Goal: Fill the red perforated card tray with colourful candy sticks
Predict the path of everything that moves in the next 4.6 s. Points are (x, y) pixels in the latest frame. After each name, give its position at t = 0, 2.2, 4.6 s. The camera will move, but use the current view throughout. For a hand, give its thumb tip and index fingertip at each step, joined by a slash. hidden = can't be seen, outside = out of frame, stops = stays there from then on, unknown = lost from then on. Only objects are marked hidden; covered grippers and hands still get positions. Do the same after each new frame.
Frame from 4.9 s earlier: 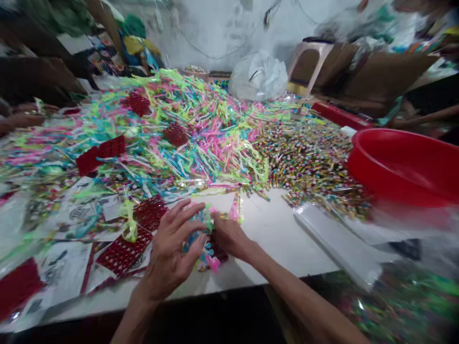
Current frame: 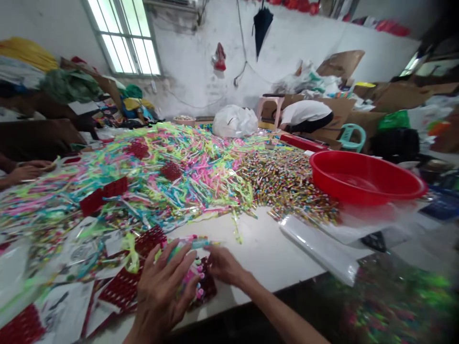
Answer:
left hand: (192, 270)/(198, 252) (190, 263)/(197, 250) (188, 261)/(198, 254)
right hand: (206, 267)/(200, 249) (208, 243)/(206, 242) (206, 247)/(206, 249)

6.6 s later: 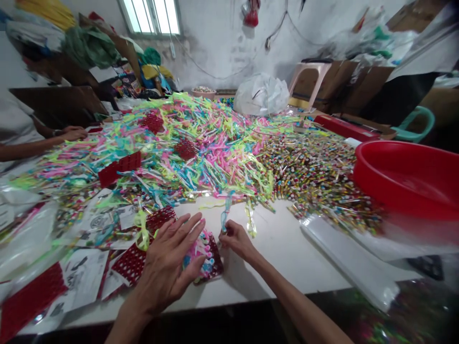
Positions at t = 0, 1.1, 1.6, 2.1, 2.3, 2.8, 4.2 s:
yellow-green candy stick: (210, 204) (210, 204) (235, 261) (228, 228) (221, 233) hidden hidden
pink candy stick: hidden hidden hidden hidden hidden (233, 202) (230, 212)
right hand: (223, 238)/(222, 235) (235, 213)/(231, 209) (236, 248)/(236, 243) (222, 244)/(220, 233) (216, 249)/(217, 231) (211, 250)/(211, 226) (248, 224)/(244, 220)

